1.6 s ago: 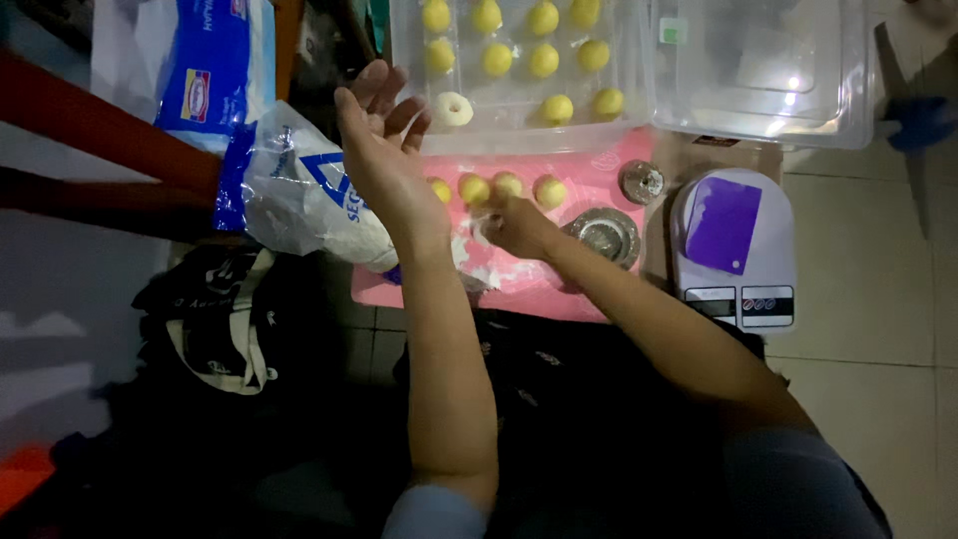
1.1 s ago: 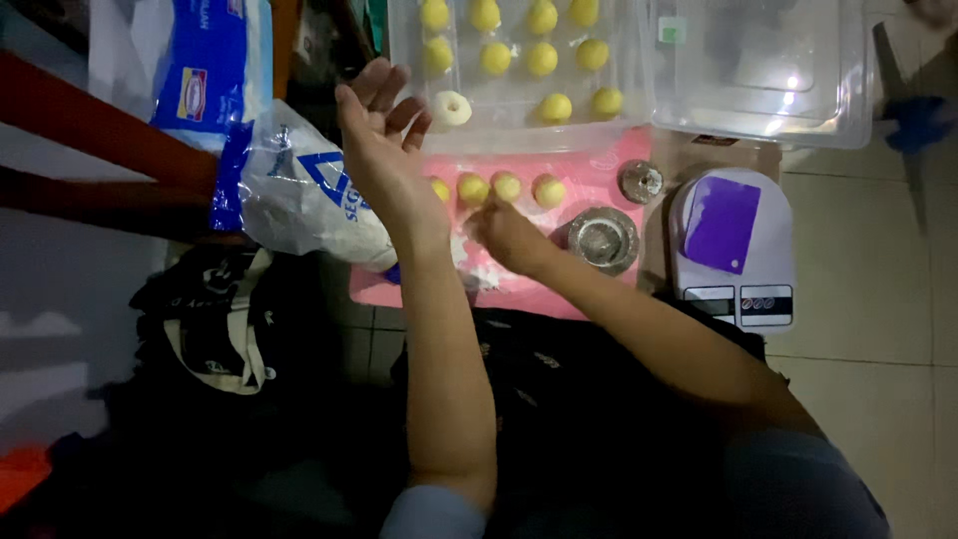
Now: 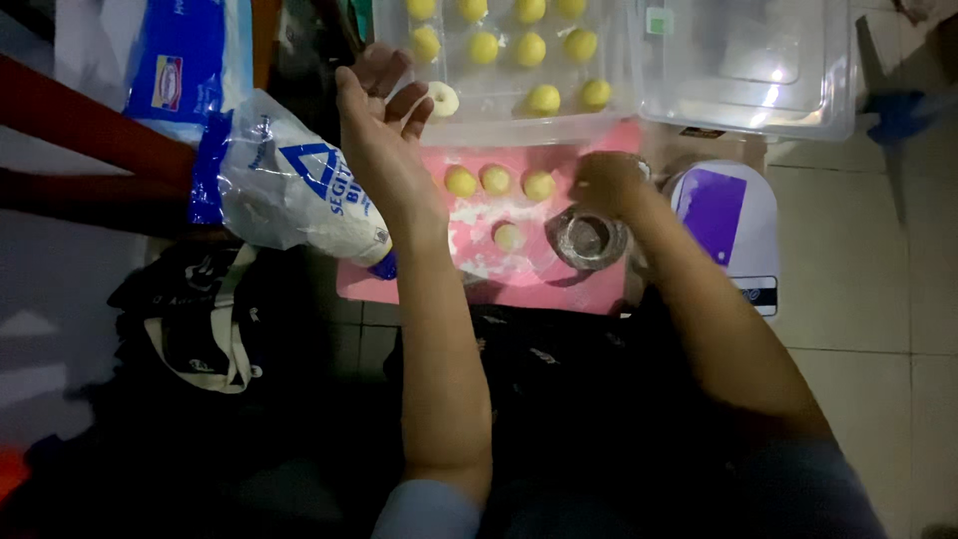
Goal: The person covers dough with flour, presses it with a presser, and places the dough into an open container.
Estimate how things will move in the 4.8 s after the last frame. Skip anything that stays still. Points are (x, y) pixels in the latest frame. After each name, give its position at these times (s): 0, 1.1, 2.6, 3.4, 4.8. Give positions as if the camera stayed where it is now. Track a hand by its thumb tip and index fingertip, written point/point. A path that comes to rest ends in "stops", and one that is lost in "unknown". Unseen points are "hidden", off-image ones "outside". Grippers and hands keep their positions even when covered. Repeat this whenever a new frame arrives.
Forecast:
small metal dough presser: (638, 171) (509, 233) (518, 200) (508, 231) (505, 231)
right hand: (583, 193)/(598, 194) (505, 234)/(515, 226) (514, 212)/(526, 176) (509, 241)/(505, 205) (509, 244)/(501, 216)

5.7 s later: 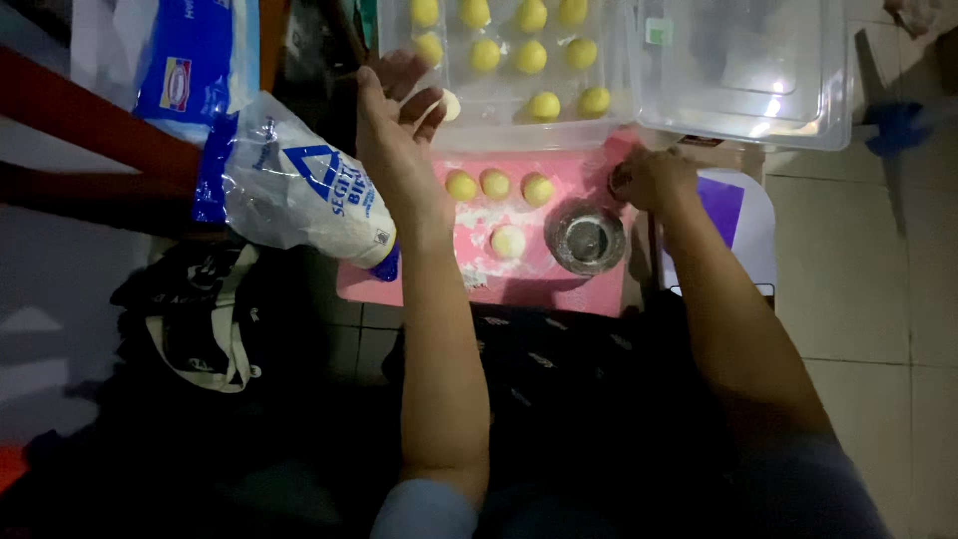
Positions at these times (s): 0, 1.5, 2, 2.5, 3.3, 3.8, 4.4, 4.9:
pale dough ball: (507, 241) (544, 179) (566, 164) (587, 122) (582, 123) (568, 119) (595, 151) (591, 146)
left hand: (363, 85)/(402, 60) (512, 106)/(515, 96) (533, 111)/(532, 110) (585, 155)/(575, 140) (587, 140)/(558, 125) (579, 133)/(554, 131) (545, 98)/(551, 98) (545, 104)/(549, 110)
right hand: (620, 191)/(632, 160) (541, 180)/(550, 201) (558, 162)/(562, 175) (588, 133)/(584, 148) (615, 118)/(581, 136) (622, 126)/(585, 125) (681, 106)/(572, 135) (664, 107)/(570, 142)

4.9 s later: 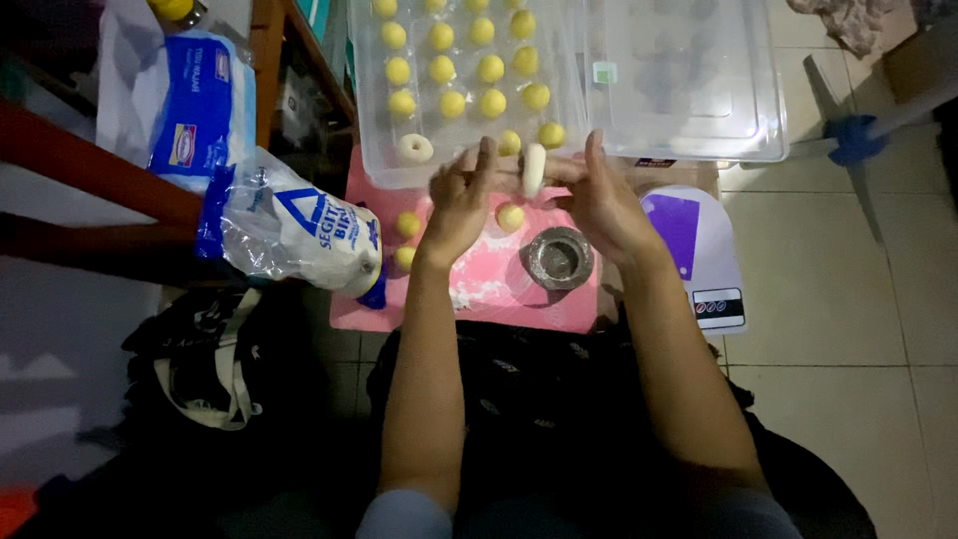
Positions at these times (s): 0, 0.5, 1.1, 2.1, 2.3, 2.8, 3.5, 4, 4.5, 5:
pale dough ball: (533, 171) (532, 178) (526, 186) (465, 128) (448, 148) (456, 145) stops
yellow dough ball: (509, 142) (509, 142) (509, 142) (509, 142) (502, 149) (484, 169) (457, 199) (458, 272) (477, 286) (445, 294)
left hand: (489, 138)/(501, 145) (479, 140)/(515, 147) (459, 132)/(492, 177) (341, 131)/(349, 107) (333, 129)/(355, 109) (326, 131)/(357, 114) (318, 130)/(353, 112) (320, 132)/(349, 110) (317, 139)/(353, 116) (322, 135)/(361, 117)
right hand: (586, 133)/(518, 169) (584, 135)/(519, 177) (525, 180)/(514, 192) (465, 125)/(471, 105) (453, 137)/(455, 128) (491, 138)/(489, 128) (465, 205)/(454, 193) (460, 275)/(472, 278) (483, 283)/(492, 268) (442, 304)/(437, 286)

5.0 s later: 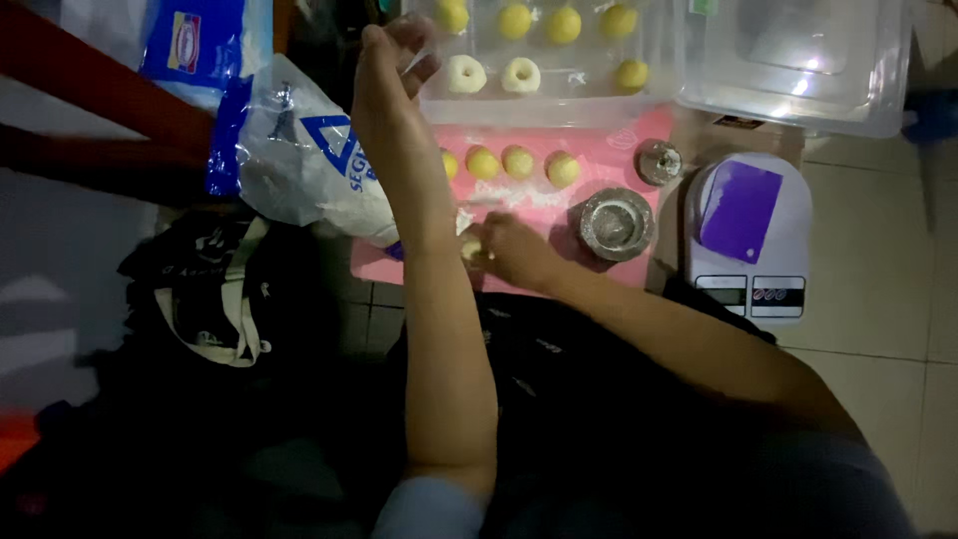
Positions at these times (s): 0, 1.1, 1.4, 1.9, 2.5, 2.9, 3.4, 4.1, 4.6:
yellow dough ball: (474, 250) (507, 196) (496, 195) (498, 201) (500, 208) (502, 213) (518, 224) (526, 223) hidden
small metal dough presser: (657, 162) (657, 162) (657, 162) (657, 162) (657, 162) (657, 162) (657, 162) (650, 164) (533, 211)
left hand: (372, 52)/(419, 30) (383, 51)/(422, 29) (395, 49)/(416, 12) (400, 44)/(435, 20) (401, 45)/(438, 24) (405, 47)/(439, 25) (411, 45)/(447, 28) stops
right hand: (470, 261)/(465, 239) (521, 197)/(498, 192) (513, 204)/(497, 192) (509, 179)/(506, 200) (496, 209)/(504, 170) (511, 193)/(519, 207) (507, 226)/(514, 216) (635, 185)/(671, 135) (514, 219)/(551, 194)

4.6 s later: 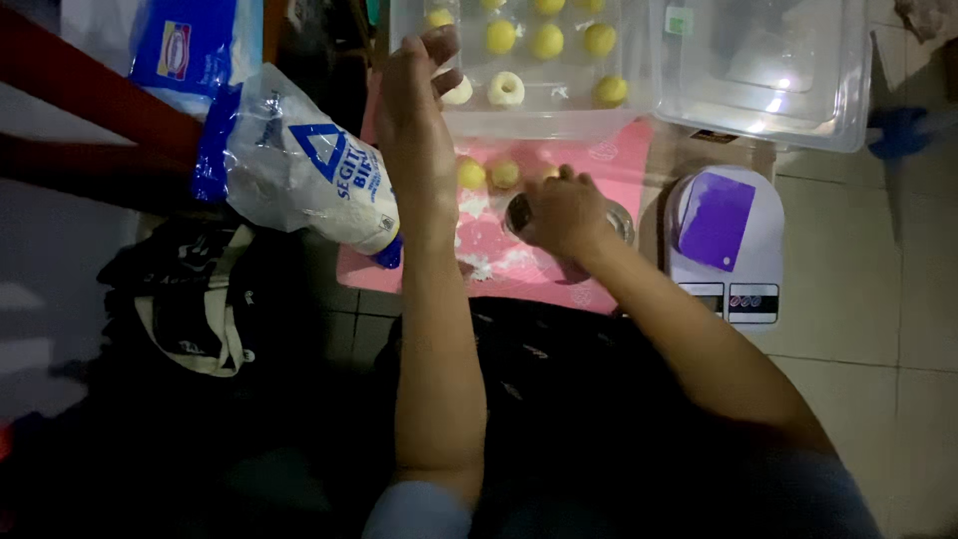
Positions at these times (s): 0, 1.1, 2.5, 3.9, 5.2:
right hand: (505, 224)/(540, 200) (526, 222)/(536, 216) (526, 226)/(530, 206) (522, 234)/(523, 206) (528, 232)/(520, 209)

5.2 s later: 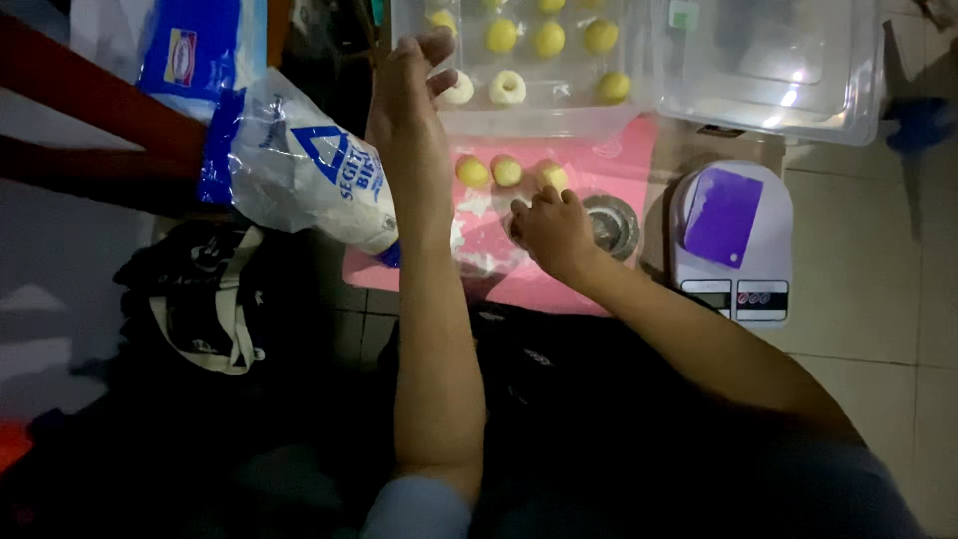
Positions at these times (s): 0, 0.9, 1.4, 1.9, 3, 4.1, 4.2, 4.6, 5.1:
yellow dough ball: hidden (521, 225) (521, 225) (516, 221) (635, 116) (651, 134) (652, 136) (654, 136) (644, 120)
small metal dough presser: (522, 226) (617, 177) (633, 170) (646, 181) (646, 181) (646, 181) (646, 181) (646, 181) hidden
left hand: (407, 61)/(436, 47) (401, 58)/(437, 40) (416, 61)/(449, 42) (416, 59)/(446, 42) (619, 133)/(599, 121) (622, 149)/(612, 115) (625, 150)/(615, 116) (625, 149)/(615, 114) (618, 124)/(610, 106)
right hand: (531, 233)/(524, 210) (598, 199)/(634, 161) (606, 179)/(620, 162) (520, 214)/(534, 212) (630, 136)/(637, 125) (653, 136)/(655, 121) (652, 136)/(655, 121) (657, 128)/(657, 124) (615, 137)/(625, 118)

